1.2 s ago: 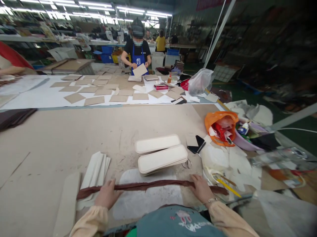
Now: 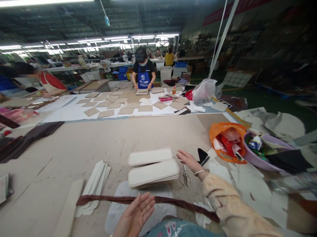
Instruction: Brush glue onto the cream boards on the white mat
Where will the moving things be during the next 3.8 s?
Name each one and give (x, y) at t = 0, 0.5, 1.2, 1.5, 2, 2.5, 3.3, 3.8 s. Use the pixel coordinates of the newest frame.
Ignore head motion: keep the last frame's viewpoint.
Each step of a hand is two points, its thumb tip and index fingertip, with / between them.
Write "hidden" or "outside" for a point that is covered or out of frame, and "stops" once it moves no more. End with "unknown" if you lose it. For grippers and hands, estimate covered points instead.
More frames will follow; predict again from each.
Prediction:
thick stack of cream boards: (154, 174) (154, 174) (154, 174) (154, 174) (154, 174) (154, 175) (155, 181) (153, 188)
left hand: (141, 196)/(149, 195) (125, 162)/(121, 160) (145, 185)/(149, 189) (148, 181)/(150, 185) (149, 180)/(153, 181) (151, 176)/(155, 176) (151, 180)/(156, 179) (147, 183)/(152, 178)
right hand: (177, 153)/(176, 151) (168, 152)/(170, 145) (176, 161)/(172, 161) (174, 161)/(169, 161) (176, 159)/(170, 161) (173, 166)/(171, 160) (171, 180)/(173, 163) (171, 192)/(168, 169)

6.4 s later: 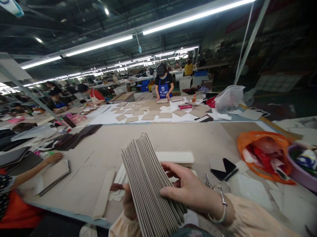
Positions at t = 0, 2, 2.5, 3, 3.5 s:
right hand: (162, 194)/(158, 166) (166, 195)/(163, 183) (170, 189)/(162, 175) (172, 185)/(160, 184) (162, 195)/(162, 183)

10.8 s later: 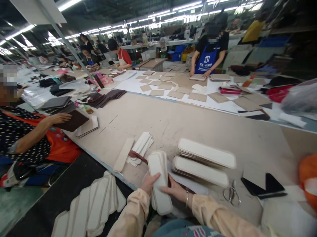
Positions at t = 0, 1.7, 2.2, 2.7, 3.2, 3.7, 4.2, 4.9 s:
thick stack of cream boards: (159, 182) (160, 176) (160, 175) (164, 174) stops
cream board: hidden hidden hidden (197, 168) (195, 168) (197, 169) (197, 174) (179, 189)
cream board: hidden hidden hidden hidden hidden hidden (205, 167) (197, 168)
left hand: (159, 173)/(160, 170) (159, 169)/(157, 164) (159, 167)/(159, 162) (165, 166)/(163, 159) (177, 172)/(176, 164) (177, 173)/(176, 164) (184, 190)/(186, 192) (176, 184)/(174, 176)

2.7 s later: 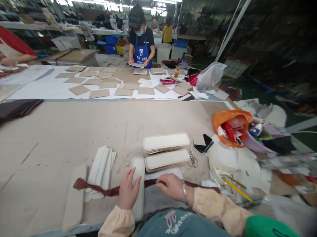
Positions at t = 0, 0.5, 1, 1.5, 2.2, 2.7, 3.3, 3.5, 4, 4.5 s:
cream board: (167, 159) (166, 159) (167, 159) (169, 166) (160, 188) (168, 190) (172, 194) (173, 192) (159, 195) (140, 196)
cream board: hidden hidden hidden (173, 156) (167, 158) (167, 159) (173, 177) (174, 186) (160, 193) (140, 194)
left hand: (139, 176)/(134, 169) (152, 174)/(149, 165) (153, 175)/(149, 166) (164, 188)/(166, 187) (156, 187)/(152, 180) (163, 187)/(161, 184) (159, 183)/(165, 180) (155, 184)/(163, 179) (152, 186)/(150, 183) (137, 180)/(134, 177)
right hand: (158, 185)/(157, 186) (185, 155)/(185, 155) (186, 155)/(186, 154) (189, 168)/(191, 169) (186, 162)/(184, 149) (187, 162)/(184, 150) (193, 186)/(187, 179) (196, 194)/(189, 187) (181, 198)/(174, 188) (146, 209)/(149, 218)

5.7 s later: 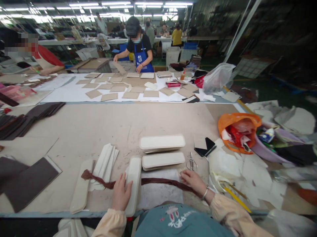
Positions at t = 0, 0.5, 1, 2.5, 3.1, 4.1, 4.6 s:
stack of cream boards: (163, 161) (163, 161) (165, 158) (166, 162) (169, 173) (138, 216) outside
left hand: (132, 181)/(128, 174) (155, 166)/(157, 172) (157, 161)/(159, 164) (159, 164)/(163, 165) (156, 168)/(161, 165) (95, 197)/(120, 170) (98, 206)/(120, 189)
right hand: (180, 173)/(181, 176) (182, 151)/(180, 151) (179, 149)/(176, 153) (180, 163)/(177, 157) (184, 181)/(177, 167) (181, 198)/(163, 171) (170, 220)/(155, 184)

